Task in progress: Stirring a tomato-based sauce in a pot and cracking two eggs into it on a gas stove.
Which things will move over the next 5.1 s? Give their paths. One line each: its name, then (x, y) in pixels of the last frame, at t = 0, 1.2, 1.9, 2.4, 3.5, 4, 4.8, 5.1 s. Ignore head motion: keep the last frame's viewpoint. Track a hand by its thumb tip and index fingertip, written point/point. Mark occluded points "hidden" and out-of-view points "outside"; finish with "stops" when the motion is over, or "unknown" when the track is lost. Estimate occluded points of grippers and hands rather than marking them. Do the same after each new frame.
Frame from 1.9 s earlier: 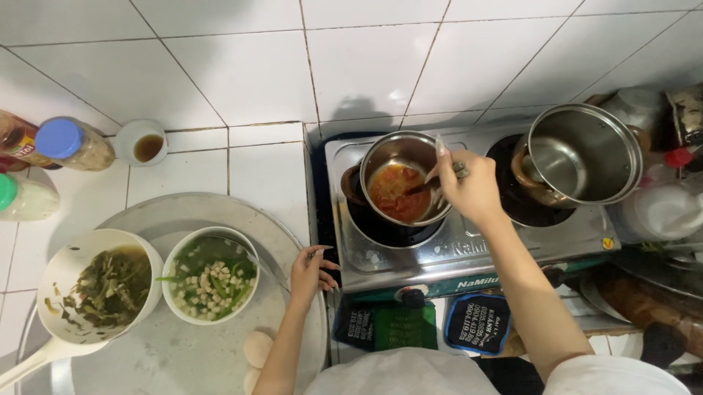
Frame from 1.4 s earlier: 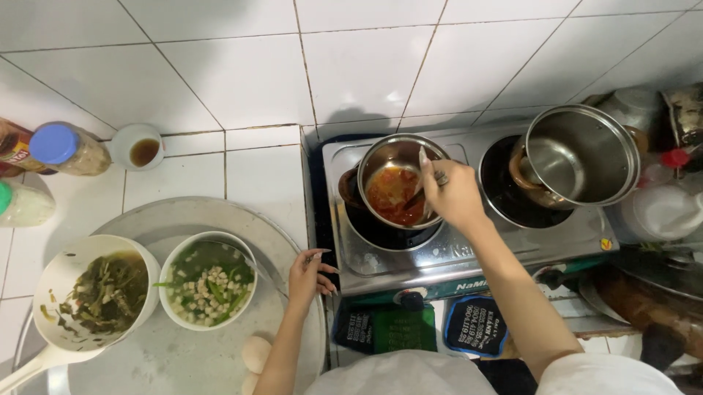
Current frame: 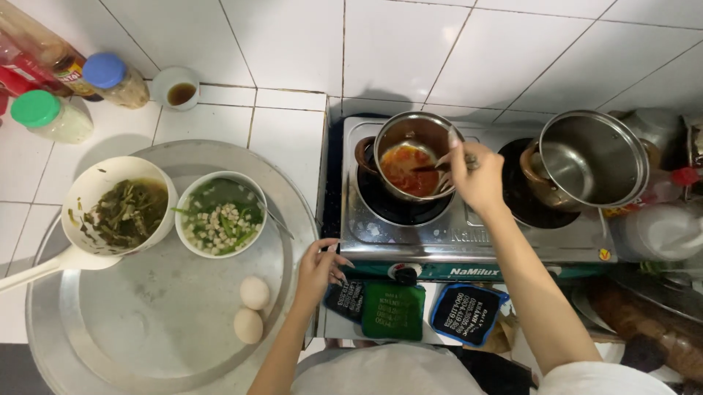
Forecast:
dark wooden chopsticks: (443, 166) (451, 242) (274, 267) (276, 265) (284, 279) stops
white egg: (255, 292) (255, 292) (253, 290) (257, 286) (355, 269) (315, 189) (388, 177) (436, 157)
left hand: (333, 248)/(337, 242) (218, 302)/(218, 288) (266, 295)/(234, 296) (272, 286)/(247, 293) (356, 298)/(328, 271) (311, 288)/(307, 279) (354, 184)/(347, 129) (427, 171)/(436, 129)
right hand: (449, 144)/(444, 159) (447, 257)/(435, 262) (311, 309)/(287, 297) (313, 323)/(282, 288) (360, 265)/(353, 257) (314, 197)/(314, 173) (401, 156)/(379, 160) (455, 171)/(428, 146)

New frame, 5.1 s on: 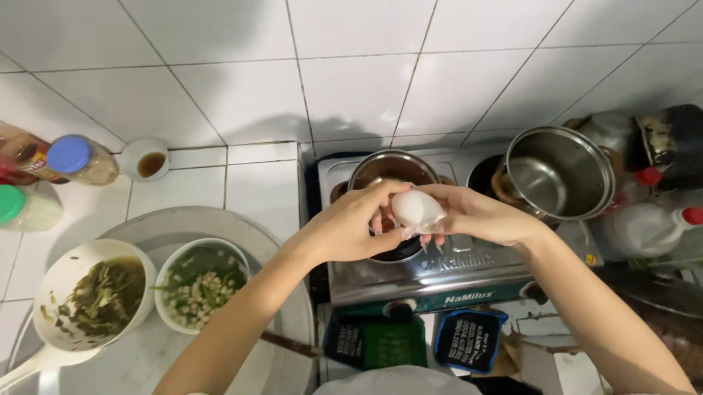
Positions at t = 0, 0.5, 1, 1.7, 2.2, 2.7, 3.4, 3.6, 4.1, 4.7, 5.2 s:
white egg: (416, 210) (420, 187) (425, 182) (416, 176) (413, 178) (409, 179) (435, 140) (438, 143) (441, 155) (555, 290) outside
left hand: (409, 234)/(411, 189) (416, 204)/(409, 170) (417, 199)/(407, 172) (414, 189)/(412, 154) (409, 190)/(408, 169) (398, 186)/(403, 171) (409, 151)/(429, 121) (418, 158)/(431, 125) (447, 162)/(431, 141) (525, 245)/(508, 242) (492, 335)/(484, 330)
right hand: (437, 226)/(407, 198) (437, 205)/(409, 175) (429, 199)/(416, 169) (419, 187)/(420, 166) (417, 190)/(411, 158) (433, 195)/(411, 156) (457, 158)/(443, 109) (451, 162)/(445, 110) (447, 165)/(433, 139) (560, 302)/(563, 269) outside

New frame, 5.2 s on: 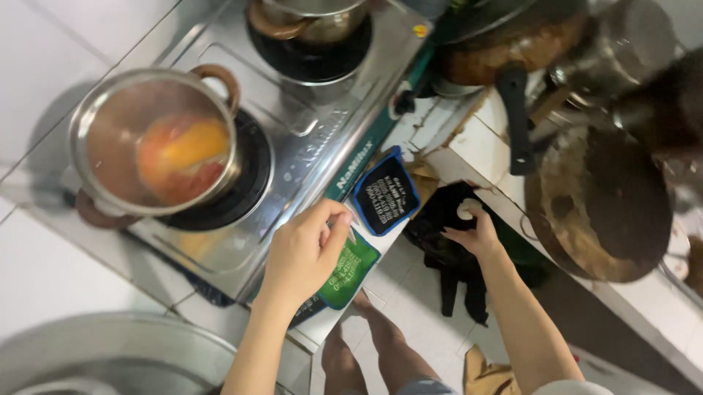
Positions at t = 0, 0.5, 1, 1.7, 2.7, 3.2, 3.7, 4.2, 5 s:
white egg: hidden outside outside (102, 328) outside outside (45, 100) (65, 100) (55, 104)
left hand: (346, 215)/(340, 215) outside outside outside (55, 284)/outside (112, 134)/(74, 112) (170, 124)/(127, 104) (176, 121)/(137, 104) (164, 114)/(130, 100)
right hand: (470, 210)/(459, 214) outside/(240, 383) outside (170, 269)/(161, 248) (62, 193)/(66, 212) (130, 124)/(89, 110) (169, 119)/(139, 92) (175, 118)/(146, 92) (176, 113)/(145, 80)

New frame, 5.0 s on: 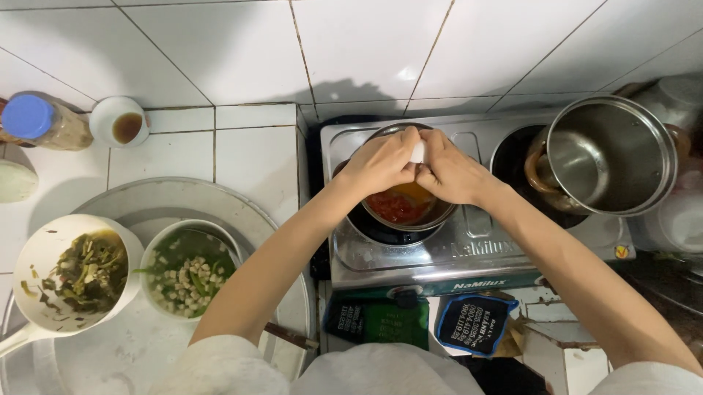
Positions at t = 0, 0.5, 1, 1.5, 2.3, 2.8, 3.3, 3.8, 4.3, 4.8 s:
white egg: (417, 151) (416, 149) (412, 148) (420, 146) (456, 103) (432, 140) (441, 186) (498, 383) outside hidden
left hand: (415, 163)/(407, 141) (411, 159)/(404, 140) (403, 159)/(402, 137) (389, 147)/(420, 110) (413, 118)/(436, 65) (429, 141)/(412, 124) (402, 199)/(414, 181) (445, 388)/(462, 370) outside outside
right hand: (423, 169)/(424, 135) (423, 166)/(425, 132) (428, 170)/(423, 133) (432, 169)/(429, 124) (475, 131)/(477, 65) (440, 153)/(428, 112) (458, 201)/(445, 161) outside/(505, 361) outside outside

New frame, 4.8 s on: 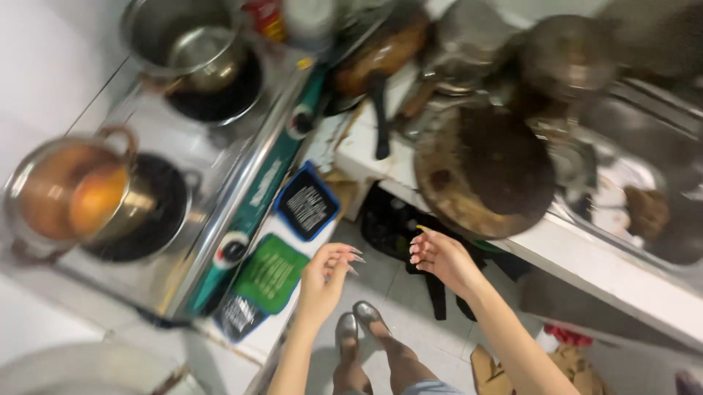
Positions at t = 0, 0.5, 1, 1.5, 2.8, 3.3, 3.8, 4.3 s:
left hand: (346, 258)/(349, 250) (594, 207)/(597, 204) (668, 182)/(668, 178) (681, 158)/(680, 154) (637, 167)/(642, 166) (676, 171)/(666, 177) (677, 186)/(667, 188) (684, 183)/(671, 186)
right hand: (431, 234)/(422, 242) outside outside (683, 188)/(697, 177) (673, 170)/(658, 186) (688, 182)/(679, 186) outside outside

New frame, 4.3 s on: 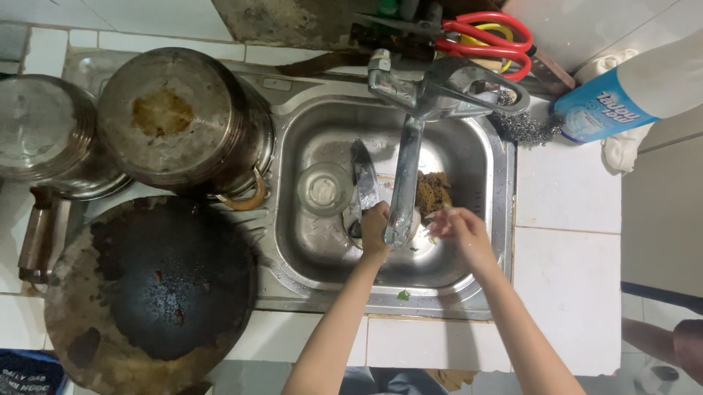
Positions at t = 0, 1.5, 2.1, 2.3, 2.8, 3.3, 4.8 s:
left hand: (397, 214)/(389, 219) (246, 250)/(284, 212) outside/(209, 389) outside outside outside unknown
right hand: (449, 210)/(438, 219) (618, 261)/(608, 255) (378, 343)/(377, 322) (239, 385)/(252, 385) outside outside unknown

